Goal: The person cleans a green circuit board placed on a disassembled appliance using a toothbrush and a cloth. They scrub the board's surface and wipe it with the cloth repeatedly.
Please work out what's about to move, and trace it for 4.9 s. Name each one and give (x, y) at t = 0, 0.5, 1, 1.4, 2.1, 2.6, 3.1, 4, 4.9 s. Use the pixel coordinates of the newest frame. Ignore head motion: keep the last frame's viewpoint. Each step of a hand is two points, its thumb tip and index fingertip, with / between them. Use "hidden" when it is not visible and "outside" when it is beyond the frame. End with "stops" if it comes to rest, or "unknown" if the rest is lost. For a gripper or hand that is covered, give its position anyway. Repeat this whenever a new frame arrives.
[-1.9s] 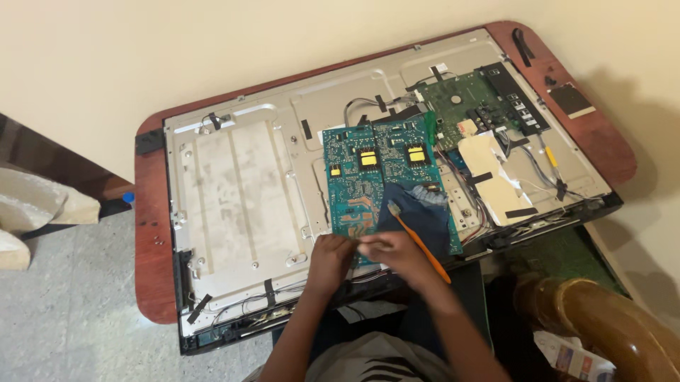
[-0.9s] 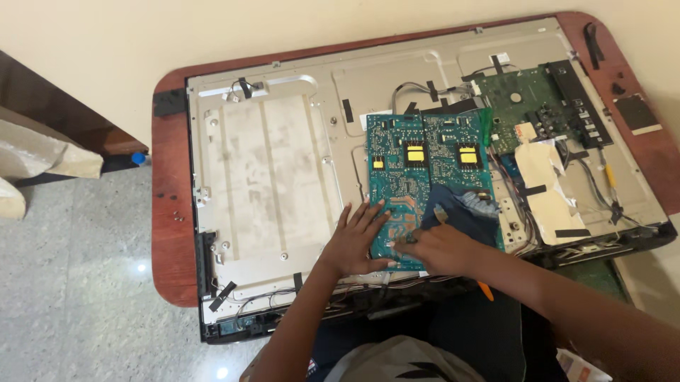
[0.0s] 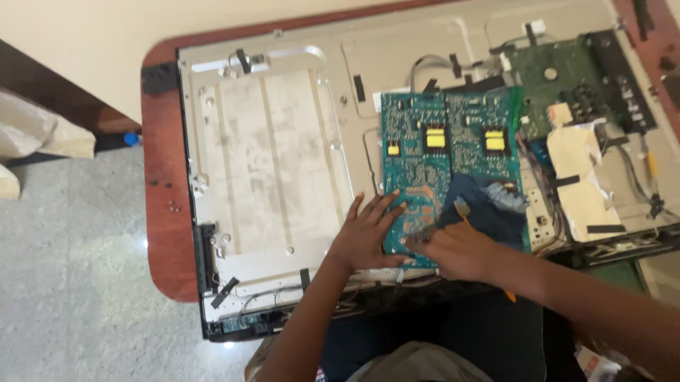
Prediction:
orange toothbrush: (478, 238) (478, 238) (478, 238) (478, 238) (478, 238) (478, 238) (478, 238) (456, 239) (433, 246)
thin metal scraping tool: (418, 239) (418, 235) (412, 231) (418, 232) (420, 229) (422, 241) (409, 296) hidden hidden
left hand: (407, 262)/(401, 202) (405, 257)/(399, 200) (403, 259)/(396, 201) (407, 259)/(399, 199) (406, 256)/(402, 198) (410, 263)/(404, 204) (398, 271)/(408, 279) (378, 257)/(371, 263) (382, 258)/(377, 259)
right hand: (443, 261)/(407, 240) (444, 269)/(405, 238) (444, 267)/(405, 237) (446, 260)/(405, 235) (443, 256)/(406, 233) (434, 272)/(409, 239) (415, 315)/(418, 286) (473, 273)/(478, 259) (448, 308)/(430, 263)

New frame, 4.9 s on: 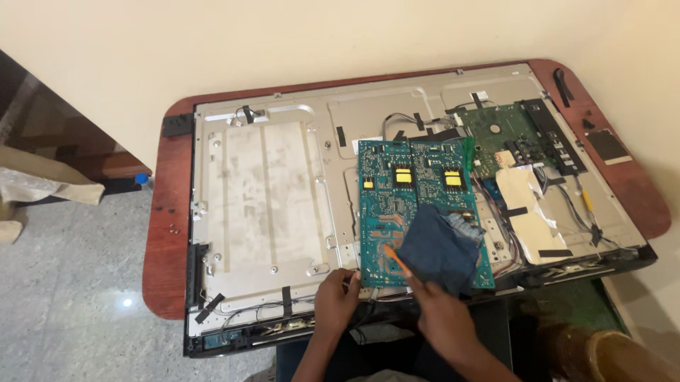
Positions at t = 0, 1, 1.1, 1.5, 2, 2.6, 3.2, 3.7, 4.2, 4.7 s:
orange toothbrush: (407, 271) (410, 279) (394, 293) (403, 278) (419, 255) (504, 154) (554, 318) outside outside (499, 300)
dark blue cloth: (441, 247) (441, 247) (441, 247) (441, 247) (441, 247) (502, 192) (528, 336) (480, 379) (496, 338) (440, 315)
left hand: (357, 274)/(353, 277) (353, 273)/(350, 280) (354, 274)/(352, 278) (354, 274)/(352, 280) (355, 271)/(353, 279) (374, 262)/(361, 265) (491, 356)/(497, 329) (490, 379)/(495, 367) (500, 337)/(518, 317) (388, 299)/(396, 310)
right hand: (419, 324)/(400, 280) (426, 329)/(408, 290) (424, 334)/(405, 293) (416, 326)/(400, 288) (429, 274)/(439, 241) (519, 180)/(523, 150) (561, 359)/(557, 326) outside (506, 318)/(489, 319) (481, 311)/(473, 306)

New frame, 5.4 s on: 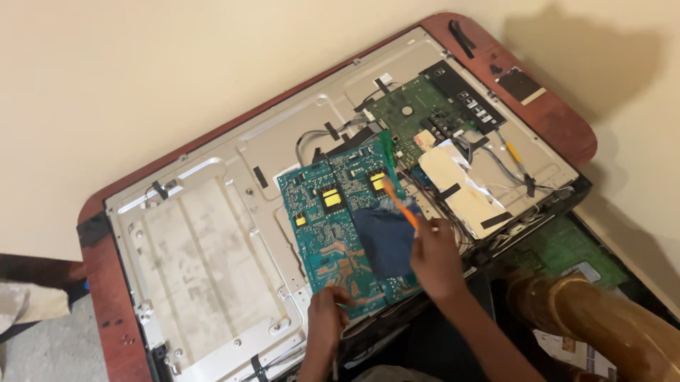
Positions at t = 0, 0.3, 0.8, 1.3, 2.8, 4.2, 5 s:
orange toothbrush: (406, 211) (407, 224) (405, 230) stops
thin metal scraping tool: hidden (349, 346) (363, 345) (358, 303) hidden (360, 298) (371, 292)
left hand: (328, 292)/(348, 298) (319, 304)/(337, 308) (328, 322)/(345, 329) (344, 319)/(315, 284) (340, 320)/(323, 288) (322, 303)/(319, 296) (308, 287)/(303, 283)
right hand: (417, 239)/(419, 216) (405, 267)/(411, 242) (385, 357)/(369, 345) (360, 303)/(380, 304) (364, 296)/(362, 284) (342, 299)/(345, 300) (351, 294)/(350, 288)

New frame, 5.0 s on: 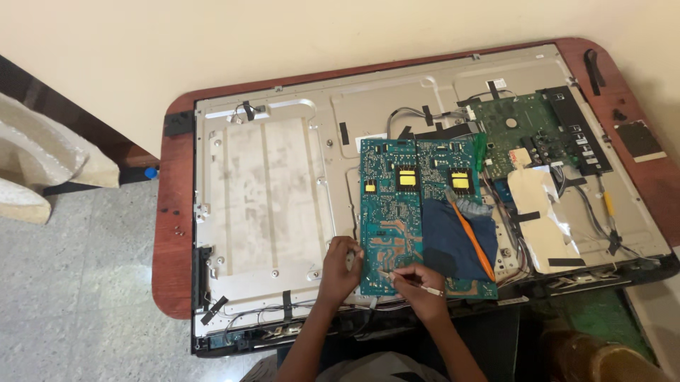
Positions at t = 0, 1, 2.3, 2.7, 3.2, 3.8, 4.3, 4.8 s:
thin metal scraping tool: (414, 283) (415, 285) (410, 289) (413, 291) (409, 291) (407, 295) (404, 299) (405, 302)
right hand: (395, 278)/(395, 272) (392, 277)/(393, 273) (387, 279)/(389, 276) (390, 277)/(392, 275) (390, 277)/(395, 275) (390, 282)/(395, 278) (390, 281)/(395, 280) (388, 289)/(394, 286)

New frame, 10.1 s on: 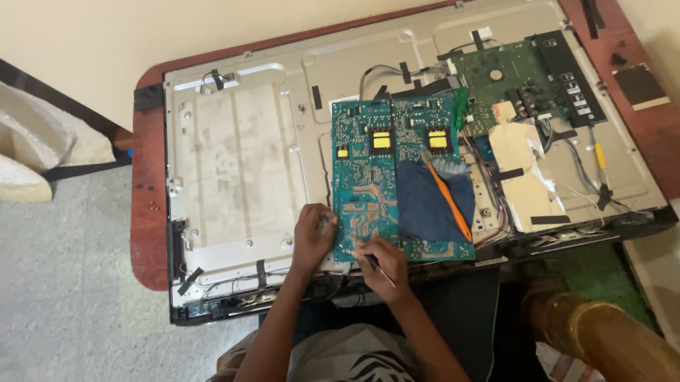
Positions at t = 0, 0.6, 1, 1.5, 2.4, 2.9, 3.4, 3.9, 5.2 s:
right hand: (353, 254)/(358, 251) (353, 255)/(360, 252) (359, 251)/(364, 248) (354, 252)/(359, 249) (362, 244)/(367, 238) (363, 252)/(365, 248) (356, 254)/(360, 250) (354, 251)/(360, 249) (363, 246)/(367, 241)

